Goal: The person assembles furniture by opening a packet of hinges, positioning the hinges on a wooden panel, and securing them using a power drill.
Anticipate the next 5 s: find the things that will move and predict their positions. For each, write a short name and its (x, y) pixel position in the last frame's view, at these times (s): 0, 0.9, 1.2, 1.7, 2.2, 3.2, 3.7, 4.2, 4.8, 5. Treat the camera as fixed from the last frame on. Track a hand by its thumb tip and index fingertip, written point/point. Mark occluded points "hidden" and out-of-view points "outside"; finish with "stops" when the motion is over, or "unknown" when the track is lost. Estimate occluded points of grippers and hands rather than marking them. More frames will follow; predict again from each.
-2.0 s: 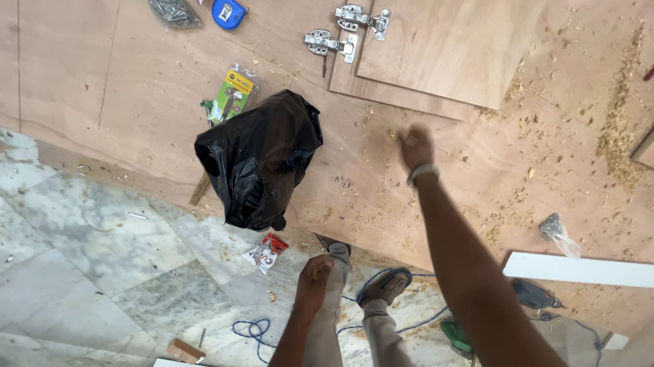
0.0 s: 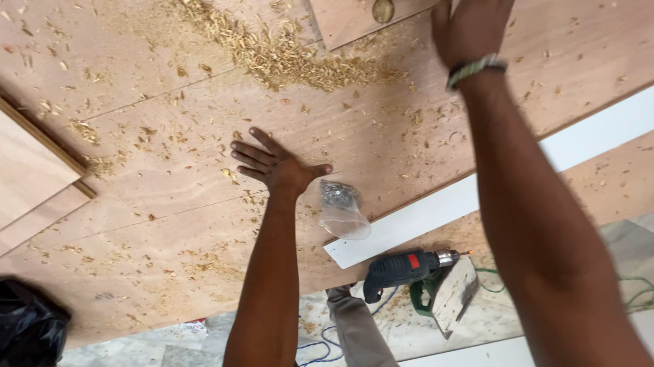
plywood panel with two round holes: hidden (403, 174) (385, 257) (316, 317) outside outside (114, 366) (109, 341) outside outside
left hand: (331, 166)/(248, 134) (231, 211)/(211, 199) (259, 364)/(277, 343) outside/(233, 364) outside outside outside outside outside outside
right hand: (446, 19)/outside (373, 263)/(377, 261) (322, 365)/(330, 360) (406, 289)/(407, 283) outside outside (253, 314)/(290, 312) (254, 326)/(289, 323) (233, 354)/(260, 353) (233, 357)/(254, 349)

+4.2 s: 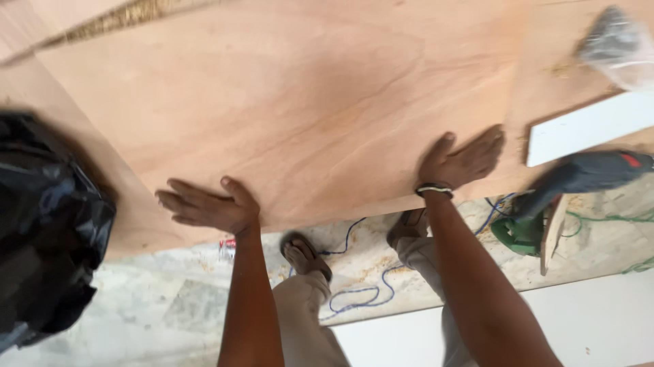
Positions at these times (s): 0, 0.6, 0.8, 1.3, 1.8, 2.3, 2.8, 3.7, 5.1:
plywood panel with two round holes: (296, 107) (291, 145) (286, 166) (291, 168) stops
black plastic bag: (49, 229) (49, 229) (49, 229) (49, 229) (49, 229) outside outside outside outside
left hand: (220, 178)/(168, 183) (205, 189)/(150, 195) (204, 192)/(147, 192) (285, 240)/(225, 228) (250, 278)/(205, 273) outside (81, 207)/(80, 204) (46, 227)/(55, 223) (180, 341)/(185, 310)
right hand: (453, 132)/(500, 128) (442, 149)/(497, 129) (439, 157)/(482, 131) (420, 151)/(461, 109) (347, 224)/(366, 179) (347, 212)/(366, 170) (353, 227)/(380, 188) (412, 236)/(424, 192) outside/(385, 324)

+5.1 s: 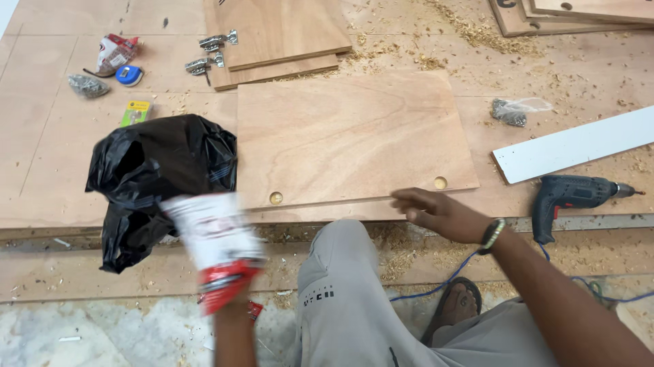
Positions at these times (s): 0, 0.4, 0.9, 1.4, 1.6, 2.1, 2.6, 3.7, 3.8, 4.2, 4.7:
red and white CULT hinge packet: (217, 248) (401, 202) (407, 203) (426, 220) (421, 203) (434, 184) (456, 191) (417, 223) (422, 217) (421, 199) (424, 200)
left hand: (215, 246)/(232, 230) (387, 215)/(406, 207) (409, 218)/(404, 202) (408, 211)/(406, 206) (405, 187)/(404, 186) (418, 166)/(408, 173) (420, 187)/(425, 181) (395, 172)/(390, 166) (389, 169)/(386, 159) (380, 190)/(381, 186) (383, 184)/(392, 173)
right hand: (405, 218)/(395, 195) (419, 183)/(426, 185) (423, 188)/(424, 187) (411, 209)/(413, 209) (407, 185)/(410, 193) (418, 155)/(422, 169) (495, 130)/(488, 139) (394, 215)/(395, 199) (396, 210)/(397, 190) (438, 171)/(413, 174) (421, 189)/(407, 181)

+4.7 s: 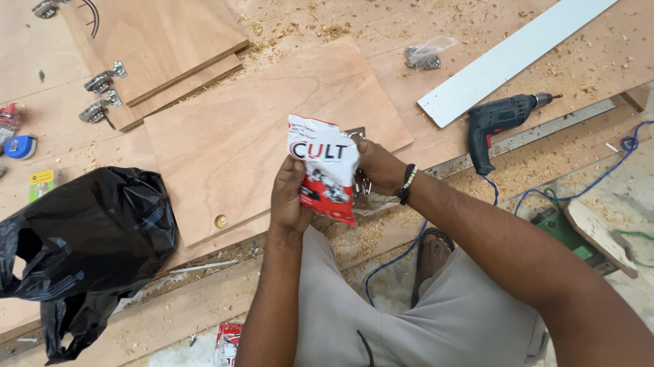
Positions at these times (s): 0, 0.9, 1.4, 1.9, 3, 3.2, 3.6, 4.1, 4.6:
red and white CULT hinge packet: (323, 168) (235, 294) (256, 309) stops
metal cabinet hinge: hidden (351, 149) (324, 188) (318, 178) (227, 233) (218, 236) (219, 225) (226, 207) (242, 219)
metal cabinet hinge: (360, 158) (374, 136) (347, 166) (361, 154) (351, 194) (354, 192) (350, 166) (355, 165) (356, 167)
left hand: (299, 160)/(307, 147) (220, 301)/(219, 299) (302, 203)/(320, 191) (325, 192)/(316, 185) (229, 232)/(223, 231) (223, 235)/(215, 239) (226, 225)/(210, 225) (237, 216)/(227, 206) (245, 220)/(246, 226)
right hand: (340, 153)/(328, 149) (358, 129)/(356, 131) (328, 165)/(326, 166) (345, 159)/(331, 152) (343, 199)/(343, 200) (349, 198)/(348, 194) (356, 180)/(346, 153) (357, 168)/(351, 146) (356, 170)/(355, 143)

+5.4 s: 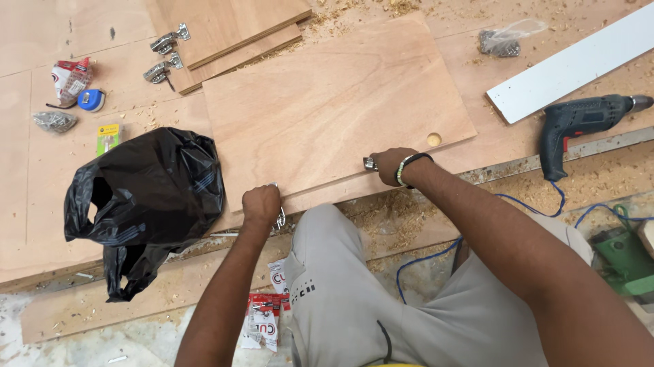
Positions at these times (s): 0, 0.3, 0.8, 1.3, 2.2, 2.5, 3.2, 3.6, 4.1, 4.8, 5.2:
plywood panel with two round holes: (335, 107) (335, 107) (335, 107) (327, 119) (308, 105) stops
black plastic bag: (145, 199) (145, 199) (145, 199) (145, 199) (145, 199) (145, 199) (135, 212) (106, 276) (243, 354) (250, 317) (250, 317)
metal cabinet hinge: (276, 207) (274, 206) (275, 216) (282, 200) (256, 195) (256, 194) (263, 193) stops
metal cabinet hinge: (370, 163) (394, 154) (440, 151) (432, 142) (468, 158) (427, 128) (408, 141) (405, 141) (417, 133) (410, 131) (411, 113)
left hand: (274, 198)/(272, 200) (276, 201)/(272, 203) (270, 200)/(270, 202) (281, 190)/(276, 190) (278, 203)/(238, 191) (283, 208)/(245, 192) (166, 239)/(140, 283) (65, 356)/(67, 339) (218, 344)/(218, 360) (296, 207)/(286, 204) (371, 157)/(337, 123)
right hand: (386, 169)/(376, 163) (408, 162)/(406, 156) (453, 163)/(456, 164) (440, 156)/(443, 146) (471, 146)/(459, 148) (422, 147)/(429, 122) (405, 154)/(404, 135) (401, 154)/(403, 135) (425, 129)/(421, 114) (414, 133)/(406, 120) (417, 123)/(409, 111)

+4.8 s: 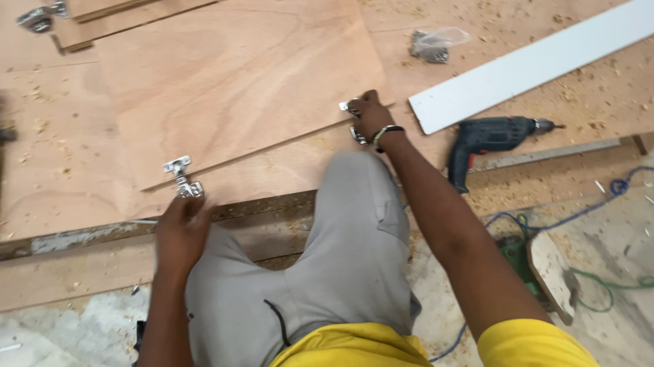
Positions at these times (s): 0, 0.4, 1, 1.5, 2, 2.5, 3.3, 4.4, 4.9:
metal cabinet hinge: (355, 119) (356, 100) (369, 128) stops
long white laminated strip: (536, 63) (536, 63) (548, 54) (504, 51) (404, 108) (286, 128) (252, 114) (247, 126) (243, 119)
small clear bag of screws: (434, 46) (434, 46) (434, 46) (434, 46) (434, 46) (434, 46) (434, 46) (460, 75) (506, 77)
left hand: (213, 207)/(203, 202) (310, 147)/(273, 107) (311, 151)/(275, 108) (304, 133)/(302, 115) (194, 162)/(212, 162) (52, 199)/(23, 205) (175, 173)/(134, 159) (257, 148)/(232, 105) (254, 144)/(229, 99)
right hand: (358, 122)/(351, 107) (362, 111)/(354, 98) (434, 125)/(428, 73) (345, 134)/(365, 56) (414, 158)/(414, 89) (335, 150)/(322, 88) (222, 154)/(203, 95) (465, 79)/(471, 77) (516, 60)/(529, 54)

